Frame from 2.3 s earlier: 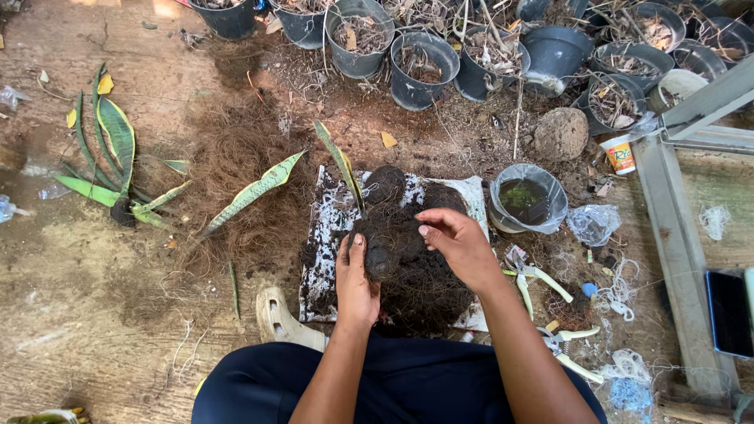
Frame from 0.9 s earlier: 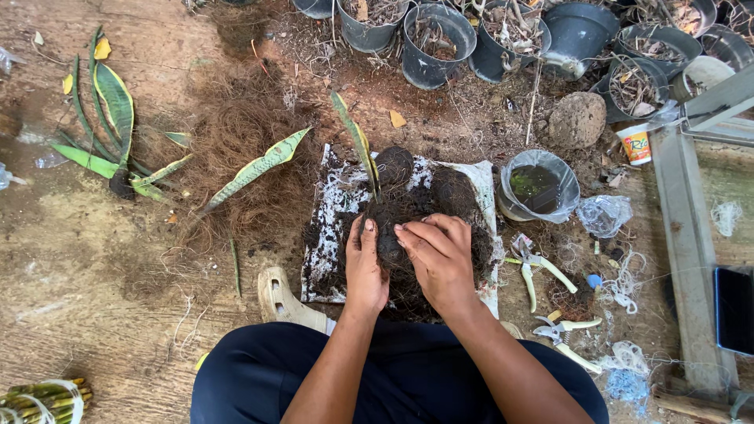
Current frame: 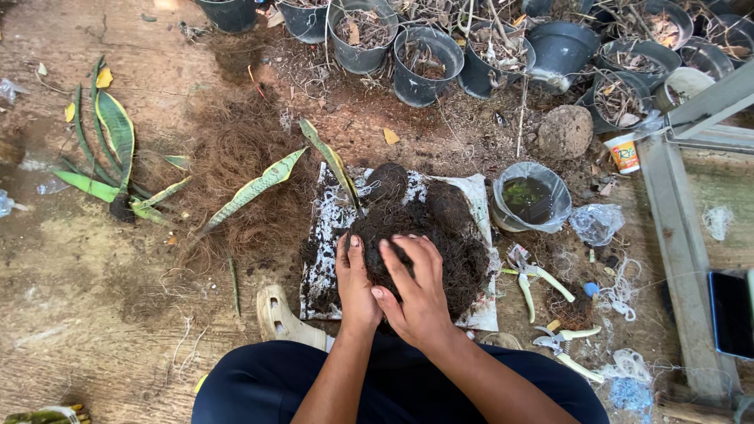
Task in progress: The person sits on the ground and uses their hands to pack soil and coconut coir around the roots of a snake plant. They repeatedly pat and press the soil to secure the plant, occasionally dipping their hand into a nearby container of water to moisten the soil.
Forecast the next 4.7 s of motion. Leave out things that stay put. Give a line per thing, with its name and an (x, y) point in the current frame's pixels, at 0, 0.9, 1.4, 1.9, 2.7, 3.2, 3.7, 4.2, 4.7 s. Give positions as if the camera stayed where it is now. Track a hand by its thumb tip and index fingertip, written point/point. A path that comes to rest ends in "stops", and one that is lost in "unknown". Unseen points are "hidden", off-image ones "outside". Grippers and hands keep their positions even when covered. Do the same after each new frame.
snake plant with soil root ball: (372, 239) (374, 239) (374, 237) (376, 238) (377, 238) (370, 238) (379, 224) stops
left hand: (352, 240)/(361, 230) (356, 237)/(361, 229) (350, 234)/(364, 226) (353, 236)/(365, 223) (351, 237)/(361, 223) (337, 235)/(362, 224) (381, 238)/(358, 211) (379, 235)/(356, 210) (382, 240)/(357, 216)
right hand: (376, 287)/(385, 245) (370, 286)/(388, 240) (368, 289)/(392, 234) (372, 289)/(392, 231) (381, 280)/(396, 225) (405, 247)/(413, 224) (412, 250)/(404, 217) (410, 246)/(410, 223) (419, 245)/(422, 239)

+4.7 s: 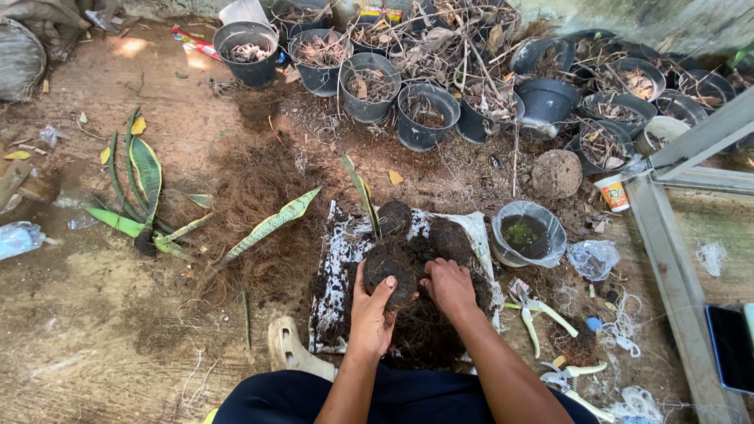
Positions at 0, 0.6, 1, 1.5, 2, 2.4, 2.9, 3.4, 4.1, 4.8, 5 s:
left hand: (393, 278)/(367, 256) (393, 279)/(374, 254) (391, 278)/(367, 255) (382, 273)/(372, 257) (371, 272)/(363, 257) (374, 274)/(362, 260) (366, 275)/(354, 260) (372, 273)/(366, 258) (373, 275)/(371, 259) (396, 282)/(384, 259) (409, 290)/(388, 258)
right hand: (426, 283)/(429, 277) (431, 280)/(437, 277) (429, 264)/(430, 257) (417, 277)/(410, 259) (418, 292)/(404, 267) (410, 298)/(400, 264) (402, 315)/(405, 259) (393, 314)/(396, 264) (399, 305)/(403, 261) (417, 292)/(410, 249) (422, 288)/(410, 250)

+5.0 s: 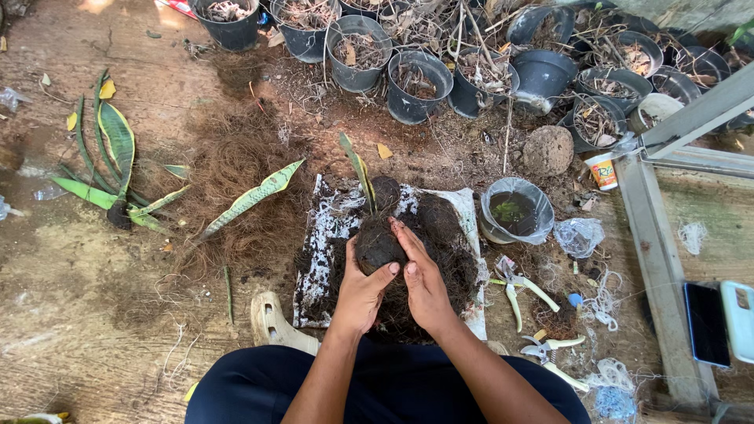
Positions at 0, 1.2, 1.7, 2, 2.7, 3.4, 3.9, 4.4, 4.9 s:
left hand: (395, 266)/(374, 234) (368, 251)/(365, 232) stops
right hand: (408, 264)/(396, 226) (409, 263)/(405, 235) (415, 261)/(415, 236) (417, 264)/(420, 251) (411, 266)/(412, 269) (414, 274)/(412, 269) (417, 268)/(406, 267) (412, 270)/(413, 261) (417, 267)/(413, 259)

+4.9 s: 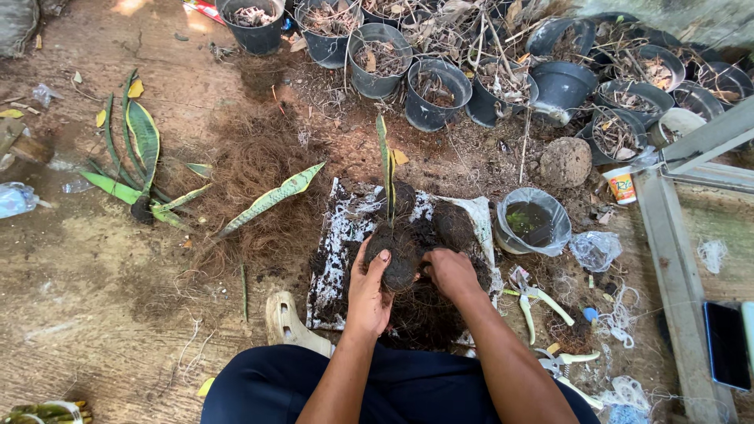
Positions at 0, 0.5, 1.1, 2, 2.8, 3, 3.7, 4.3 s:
right hand: (430, 270)/(425, 263) (431, 272)/(423, 272) (438, 274)/(422, 274) (442, 242)/(438, 230) (436, 263)/(433, 254) (441, 264)/(430, 259) (443, 253)/(433, 231) (438, 252)/(431, 243)

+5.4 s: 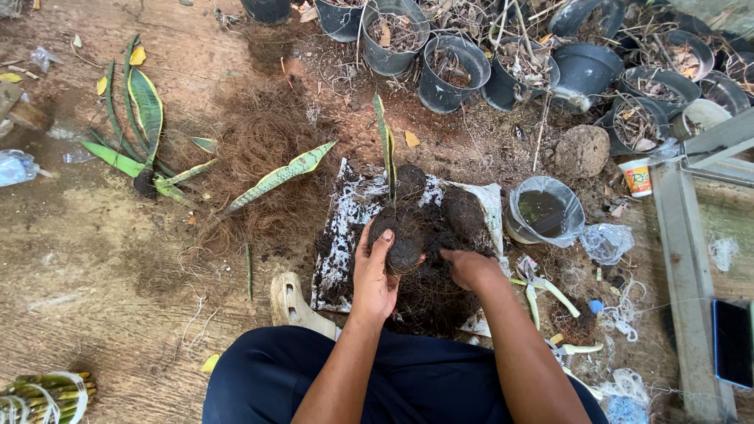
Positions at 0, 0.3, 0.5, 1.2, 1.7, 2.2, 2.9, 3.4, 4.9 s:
snake plant with soil root ball: (397, 234) (396, 234) (396, 233) (395, 233) (395, 236) (396, 238) (379, 234) (364, 235) (367, 222)
left hand: (387, 233)/(383, 215) (385, 232)/(386, 215) (384, 231)/(383, 215) (378, 232)/(380, 214) (382, 234)/(389, 222) (383, 235)/(386, 222) (381, 235)/(366, 221) (366, 237)/(351, 227) (364, 220)/(342, 212)
right hand: (468, 274)/(442, 250) (448, 243)/(446, 231) (439, 229)/(435, 211) (412, 267)/(417, 229) (393, 276)/(407, 225) (388, 282)/(400, 230) (413, 252)/(413, 222) (414, 245)/(417, 218) (412, 247)/(418, 224)

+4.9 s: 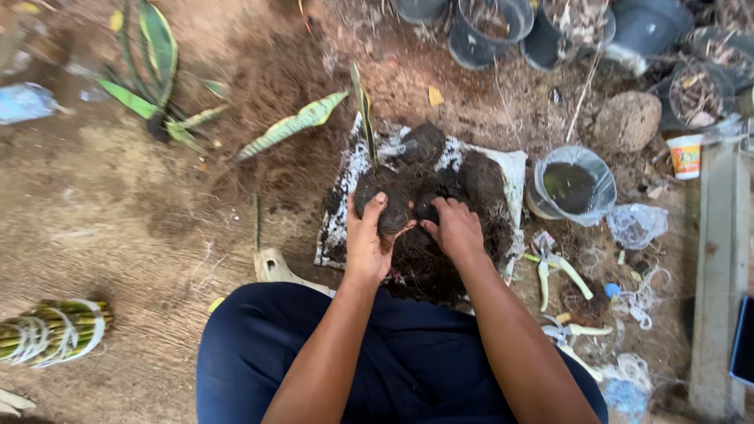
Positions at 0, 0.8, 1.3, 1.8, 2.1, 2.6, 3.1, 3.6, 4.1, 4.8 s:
snake plant with soil root ball: (383, 197) (382, 204) (384, 201) (386, 202) (386, 202) (387, 204) (390, 203) (406, 205) (405, 200) (416, 207)
left hand: (380, 195)/(358, 182) (382, 200)/(361, 187) (382, 202)/(361, 190) (387, 201)/(377, 188) (386, 202)/(372, 187) (386, 202)/(371, 188) (391, 203)/(376, 188) (411, 209)/(393, 196) (412, 210)/(391, 191) (418, 214)/(406, 193)
right hand: (426, 226)/(436, 204) (430, 222)/(433, 209) (444, 225)/(429, 214) (456, 244)/(430, 220) (441, 240)/(446, 232) (438, 199)/(445, 192) (447, 196)/(449, 180) (441, 202)/(441, 185) (442, 212)/(440, 188) (440, 225)/(440, 189)

